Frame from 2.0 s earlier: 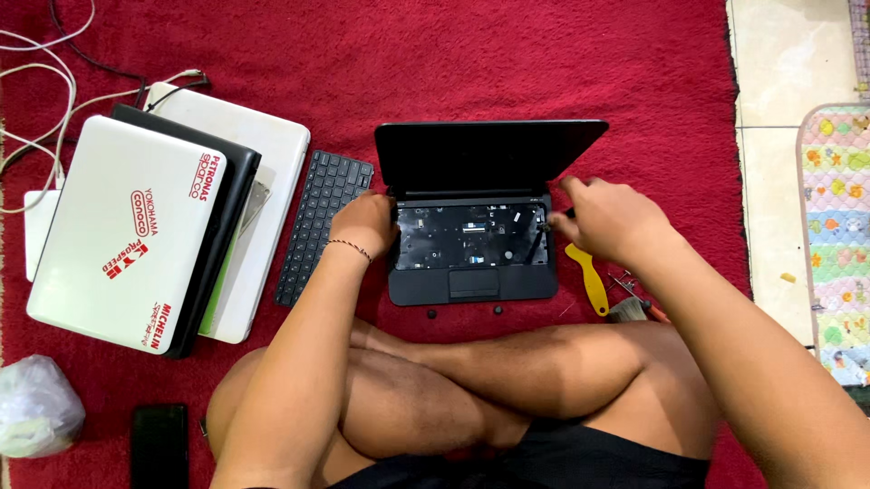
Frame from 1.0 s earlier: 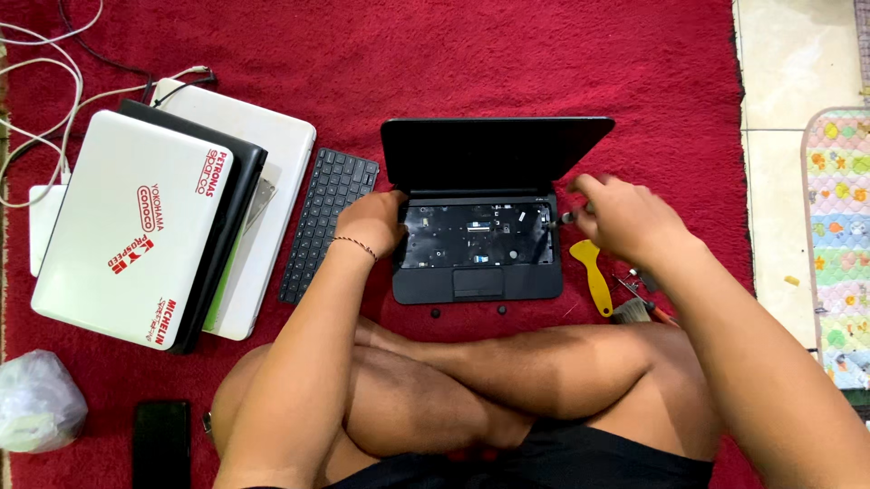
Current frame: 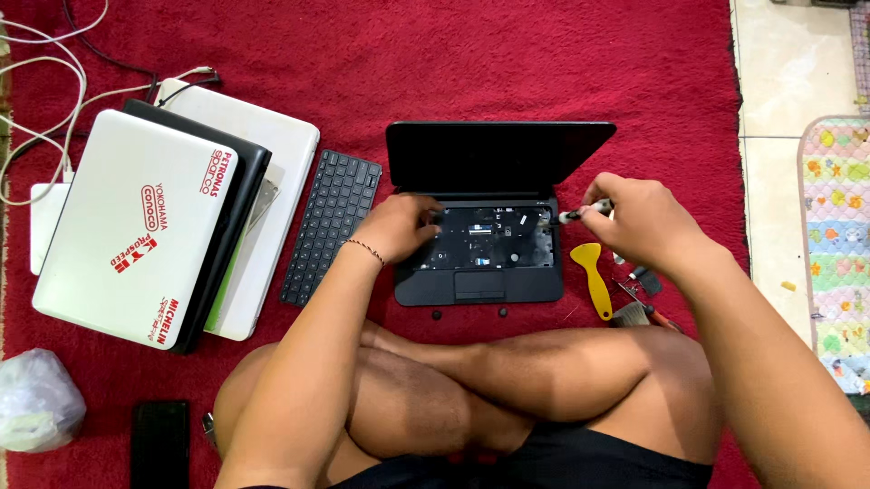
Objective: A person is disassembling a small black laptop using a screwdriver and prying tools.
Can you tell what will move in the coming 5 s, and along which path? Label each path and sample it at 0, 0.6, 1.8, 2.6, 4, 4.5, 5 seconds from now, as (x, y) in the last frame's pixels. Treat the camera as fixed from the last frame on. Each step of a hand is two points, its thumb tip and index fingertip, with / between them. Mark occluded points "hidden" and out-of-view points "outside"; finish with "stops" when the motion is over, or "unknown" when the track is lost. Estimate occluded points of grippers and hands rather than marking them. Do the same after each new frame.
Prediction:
black and silver screwdriver: (585, 212) (509, 203) (539, 218) (522, 225) (527, 218) (537, 213) (506, 208)
left hand: (433, 231)/(440, 212) (419, 227)/(419, 227) (376, 227)/(375, 229) (384, 220)/(382, 221) (398, 220)/(402, 210) (417, 223)/(424, 208) (447, 233)/(452, 229)
right hand: (590, 218)/(593, 208) (524, 204)/(520, 193) (539, 221)/(548, 211) (535, 235)/(531, 223) (530, 218)/(528, 196) (539, 218)/(543, 206) (525, 206)/(523, 196)

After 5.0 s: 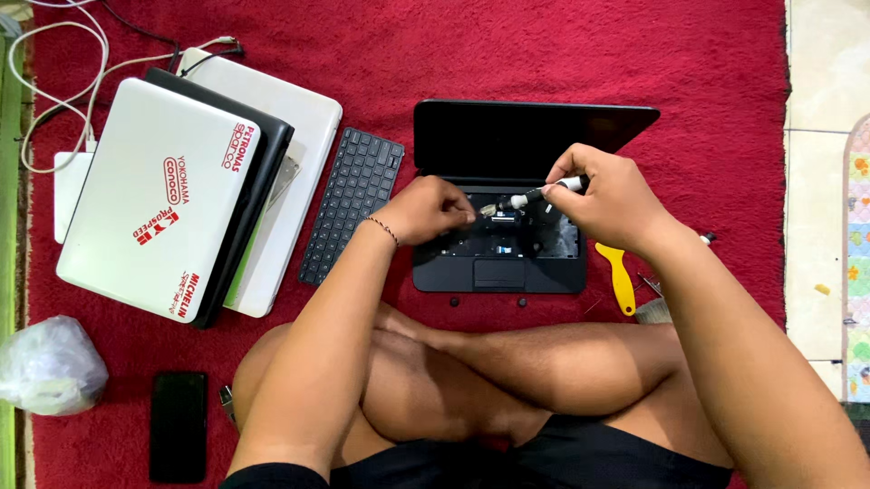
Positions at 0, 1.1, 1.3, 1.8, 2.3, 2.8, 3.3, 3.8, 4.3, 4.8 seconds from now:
black and silver screwdriver: (536, 196) (516, 227) (514, 227) (510, 227) (506, 226) (503, 222) (505, 215) (517, 219) (526, 207) (507, 209)
left hand: (471, 218)/(475, 215) (397, 208)/(395, 208) (397, 210)/(395, 209) (392, 197)/(391, 192) (419, 205)/(414, 205) (419, 212)/(417, 208) (423, 215)/(424, 211) (436, 220)/(437, 219) (468, 223)/(473, 217) (411, 215)/(399, 213)
right hand: (556, 194)/(554, 184) (522, 228)/(526, 216) (511, 227)/(531, 219) (508, 232)/(506, 206) (517, 230)/(496, 201) (518, 222)/(504, 200) (519, 224)/(517, 200) (524, 222)/(527, 211) (537, 210)/(544, 199) (520, 211)/(525, 202)

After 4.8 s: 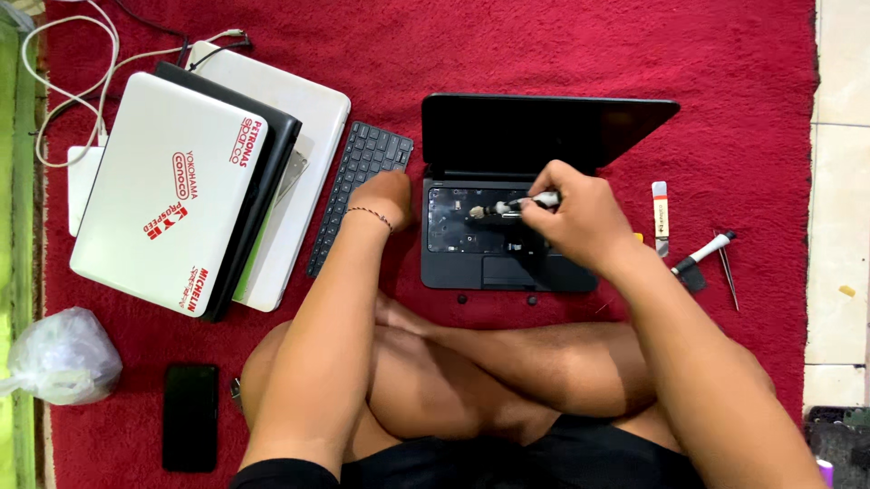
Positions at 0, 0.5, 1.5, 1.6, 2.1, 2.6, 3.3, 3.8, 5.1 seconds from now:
black and silver screwdriver: (517, 205) (466, 218) hidden hidden hidden (425, 225) (434, 230) (440, 230) (446, 227)
left hand: (419, 210)/(408, 207) (410, 208)/(406, 208) (409, 196)/(410, 196) (409, 198)/(409, 196) (402, 192)/(409, 196) (418, 219)/(411, 209) (430, 238)/(422, 212) (433, 239)/(427, 217) (430, 237)/(430, 222)
right hand: (530, 207)/(536, 198) (467, 218)/(478, 210) (437, 236)/(431, 226) (447, 223)/(450, 225) (433, 228)/(426, 219) (429, 229)/(425, 202) (448, 236)/(429, 210) (448, 229)/(448, 219) (452, 225)/(456, 215)

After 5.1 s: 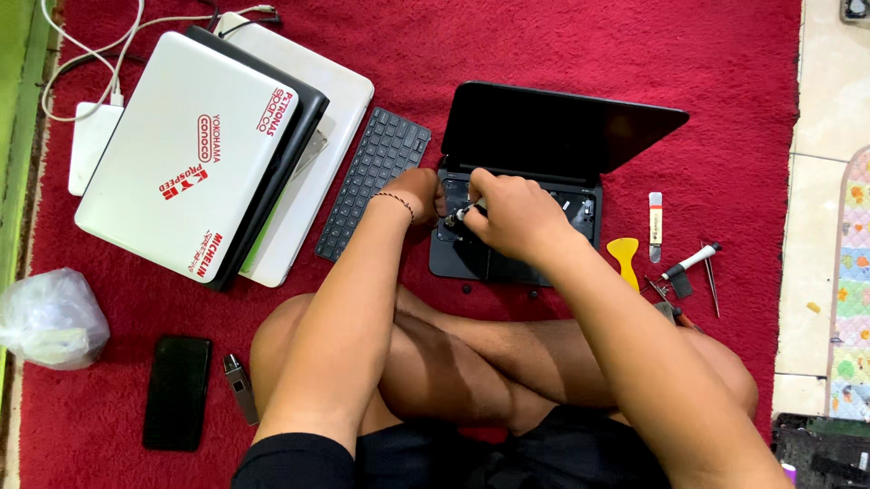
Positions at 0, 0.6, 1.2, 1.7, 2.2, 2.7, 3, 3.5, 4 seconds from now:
black and silver screwdriver: (466, 212) (465, 210) (462, 211) (451, 208) (456, 212) (495, 203) (582, 237) (627, 210) (614, 212)
left hand: (440, 226)/(440, 213) (437, 226)/(437, 215) (437, 223)/(437, 213) (438, 219)/(431, 201) (438, 228)/(438, 218) (421, 204)/(415, 200) (420, 218)/(411, 205) (418, 216)/(405, 206) (434, 220)/(416, 210)
right hand: (472, 210)/(476, 202) (470, 210)/(475, 202) (467, 209)/(471, 202) (464, 225)/(449, 193) (464, 208)/(472, 204) (506, 207)/(514, 198) (600, 253)/(604, 250) (627, 221)/(640, 202) (607, 240)/(625, 223)

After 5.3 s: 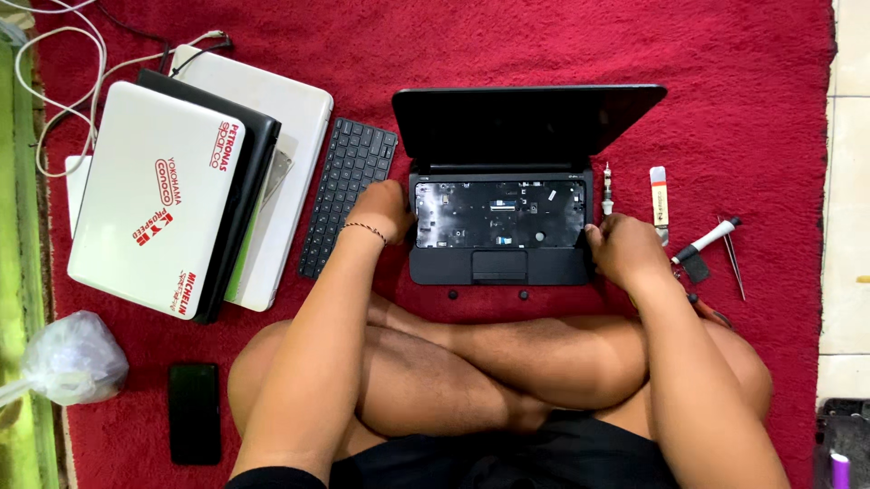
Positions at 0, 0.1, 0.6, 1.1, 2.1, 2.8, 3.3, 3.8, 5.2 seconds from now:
small black laptop: (503, 186) (503, 186) (503, 187) (502, 187) (502, 185) (508, 168) (508, 156) (508, 152) (526, 148)
left hand: (415, 214)/(399, 212) (414, 218)/(401, 216) (416, 217)/(401, 215) (414, 215)/(401, 213) (417, 215)/(396, 211) (411, 213)/(393, 205) (394, 174)/(412, 178) (411, 168)/(416, 174) (485, 181)/(495, 149)
right hand: (592, 229)/(600, 241) (590, 229)/(598, 241) (590, 235)/(596, 243) (588, 236)/(595, 243) (584, 240)/(596, 239) (601, 238)/(605, 234) (660, 177)/(634, 174) (662, 170)/(624, 167) (644, 243)/(649, 228)

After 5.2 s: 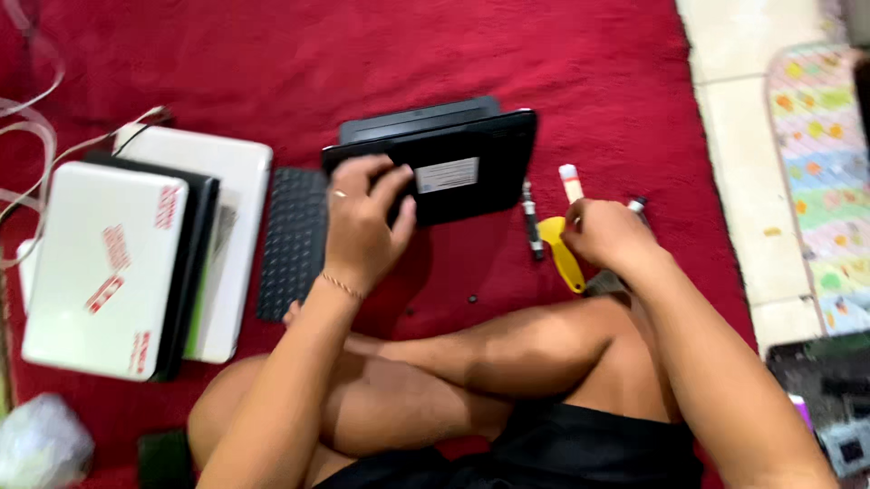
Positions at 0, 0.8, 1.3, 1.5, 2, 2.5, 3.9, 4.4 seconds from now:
small black laptop: (435, 163) (440, 159) (416, 169) (415, 169) (420, 168) (433, 164) (432, 170) (429, 163)
yellow plastic pry tool: (561, 253) (592, 179) (415, 124) (428, 117) (495, 113) (554, 146) (549, 156) (521, 150)
left hand: (406, 196)/(406, 167) (420, 194)/(412, 142) (416, 190)/(394, 138) (409, 185)/(392, 140) (408, 185)/(394, 144) (406, 179)/(397, 140) (361, 202)/(315, 145) (376, 206)/(335, 169)
right hand: (568, 232)/(571, 218) (578, 197)/(589, 191) (454, 127)/(450, 118) (459, 124)/(463, 117) (521, 125)/(521, 119) (557, 159)/(553, 162) (517, 160)/(531, 153) (507, 157)/(517, 145)

